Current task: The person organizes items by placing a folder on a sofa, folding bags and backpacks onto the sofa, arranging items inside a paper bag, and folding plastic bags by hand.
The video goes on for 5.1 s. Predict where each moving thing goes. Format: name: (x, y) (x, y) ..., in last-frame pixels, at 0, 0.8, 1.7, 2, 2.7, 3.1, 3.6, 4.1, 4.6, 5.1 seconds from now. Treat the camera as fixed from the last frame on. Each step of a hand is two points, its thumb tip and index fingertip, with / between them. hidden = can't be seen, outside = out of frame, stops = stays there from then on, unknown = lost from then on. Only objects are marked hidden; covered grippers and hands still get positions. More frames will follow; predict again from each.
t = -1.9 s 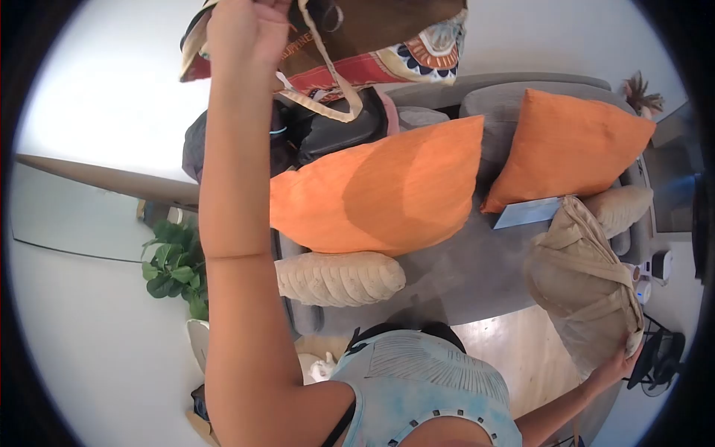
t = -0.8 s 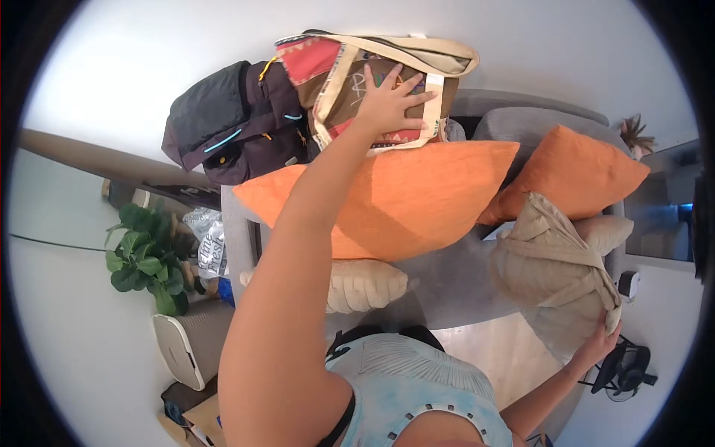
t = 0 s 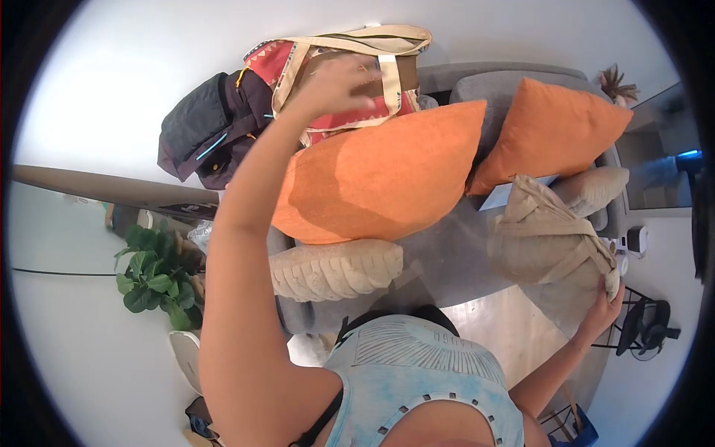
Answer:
beige quilted tote bag: (555, 248) (593, 301) (477, 283) (475, 263) (483, 269) (500, 278) (425, 270) (398, 270) (491, 139) (526, 36)
left hand: (371, 102)/(382, 75) (504, 198)/(495, 151) (430, 305)/(429, 296) (447, 241)/(440, 234) (461, 257)/(456, 252) (456, 293)/(449, 275) (328, 304)/(319, 268) (293, 270)/(307, 252) (358, 110)/(357, 96) (479, 13)/(466, 7)
right hand: (605, 276)/(607, 277) (665, 328)/(673, 310) (515, 316)/(513, 312) (521, 262)/(524, 261) (523, 268)/(517, 268) (556, 268)/(544, 259) (548, 238)/(541, 213) (533, 237)/(527, 215) (620, 125)/(615, 112) (586, 36)/(579, 35)

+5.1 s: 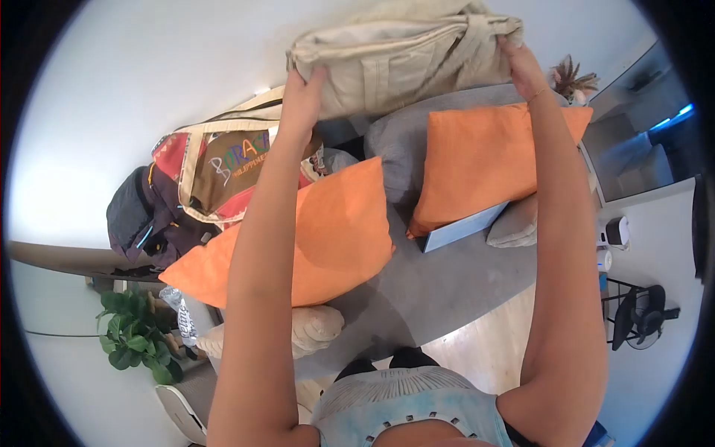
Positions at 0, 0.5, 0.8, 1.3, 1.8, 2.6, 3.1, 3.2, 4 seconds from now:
beige quilted tote bag: (404, 61) (384, 109) (378, 108) (374, 112) (374, 112) (374, 112) (374, 112) hidden hidden
left hand: (319, 62)/(315, 55) (327, 100)/(300, 99) (393, 132)/(384, 101) (336, 151)/(335, 132) (282, 380)/(278, 374) outside outside outside outside
right hand: (498, 30)/(494, 32) (446, 71)/(458, 65) (434, 90)/(427, 67) (456, 66)/(452, 52) (375, 246)/(354, 236) outside outside outside outside

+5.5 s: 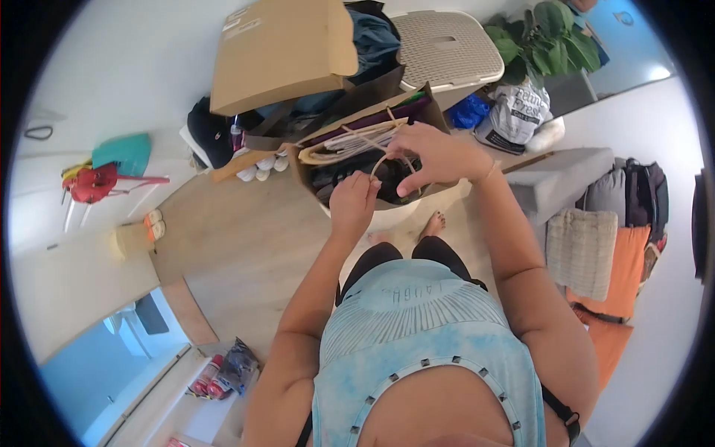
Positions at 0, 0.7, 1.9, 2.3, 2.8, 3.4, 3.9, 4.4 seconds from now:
brown paper shopping bag with blue logo: (374, 151) (383, 168) (533, 339) (552, 358) (579, 355) (582, 340) stops
left hand: (379, 183)/(374, 184) (386, 219)/(389, 218) (561, 379)/(556, 379) (579, 382)/(577, 380) (600, 375)/(596, 374) (598, 358)/(596, 356) stops
right hand: (398, 169)/(400, 156) (411, 234)/(409, 225) (561, 382)/(558, 380) (580, 383)/(577, 384) (601, 375)/(598, 375) (601, 358)/(598, 359) stops

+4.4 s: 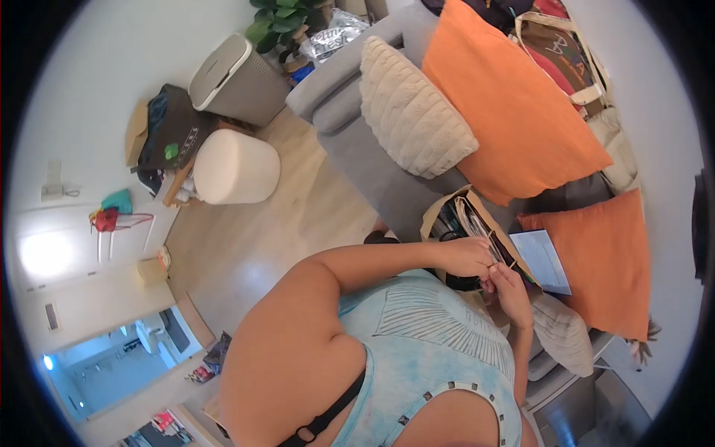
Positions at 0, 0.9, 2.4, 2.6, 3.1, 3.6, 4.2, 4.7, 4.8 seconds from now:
brown paper shopping bag with blue logo: (475, 240) (485, 259) (517, 215) (512, 212) (489, 210) stops
left hand: (485, 278)/(480, 278) (490, 287)/(484, 284) (534, 199)/(524, 204) (526, 203)/(517, 203) (475, 157)/(474, 135) (454, 168)/(451, 154) (234, 198)/(236, 195) (220, 221)/(222, 221) (216, 208)/(219, 209)
right hand: (493, 269)/(486, 280) (495, 281)/(490, 290) (540, 196)/(527, 198) (534, 206)/(532, 206) (545, 255)/(560, 252) (554, 252)/(563, 246) (293, 147)/(293, 141) (239, 142)/(238, 141) (236, 134)/(235, 134)

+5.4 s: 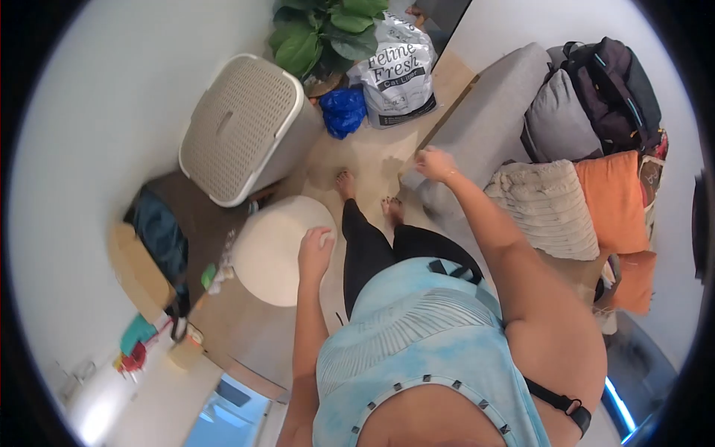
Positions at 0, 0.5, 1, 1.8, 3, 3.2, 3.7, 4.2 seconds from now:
white plastic cat litter bag: (395, 74) (395, 74) (408, 71) (401, 114) (390, 126) stops
left hand: (331, 236)/(326, 229) (400, 70)/(392, 54) (396, 62)/(390, 63) (407, 142)/(399, 145) (372, 150)/(359, 130) (373, 142)/(374, 116) (372, 133)/(381, 119) (382, 118)/(381, 109)
right hand: (417, 168)/(420, 162) (475, 106)/(489, 94) (476, 107)/(487, 94) (476, 107)/(486, 95) (414, 126)/(415, 124) stops

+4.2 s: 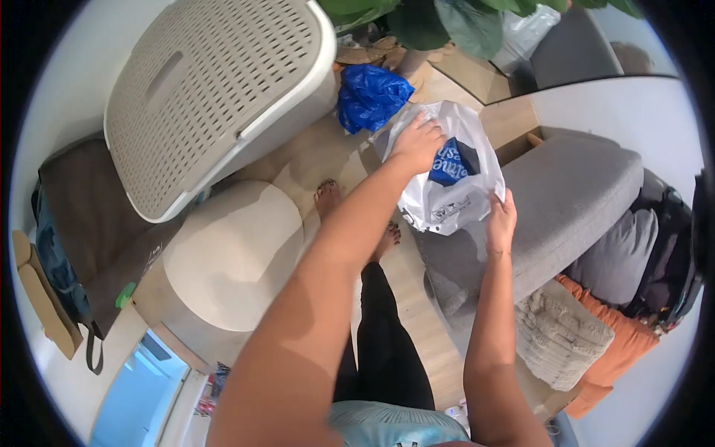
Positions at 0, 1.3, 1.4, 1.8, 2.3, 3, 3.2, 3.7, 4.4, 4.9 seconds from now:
white plastic cat litter bag: (442, 168) (345, 276) (338, 297) (322, 348) (320, 342) (337, 327) (331, 333) (325, 323) (327, 312) (336, 307)
left hand: (439, 153)/(444, 137) (349, 341)/(341, 344) (346, 355)/(338, 358) (327, 388)/(322, 391) (322, 371)/(302, 356) (304, 334)/(314, 329) (307, 333)/(316, 329) (316, 353)/(294, 347) (323, 322)/(315, 309) (309, 327)/(304, 323)
right hand: (491, 193)/(487, 190) (415, 257)/(416, 240) (396, 278)/(392, 272) (373, 343)/(370, 335) (357, 319)/(360, 310) (358, 368)/(367, 345) (360, 366)/(347, 350) (323, 327)/(333, 320) (337, 334)/(322, 312) (338, 326)/(337, 312)

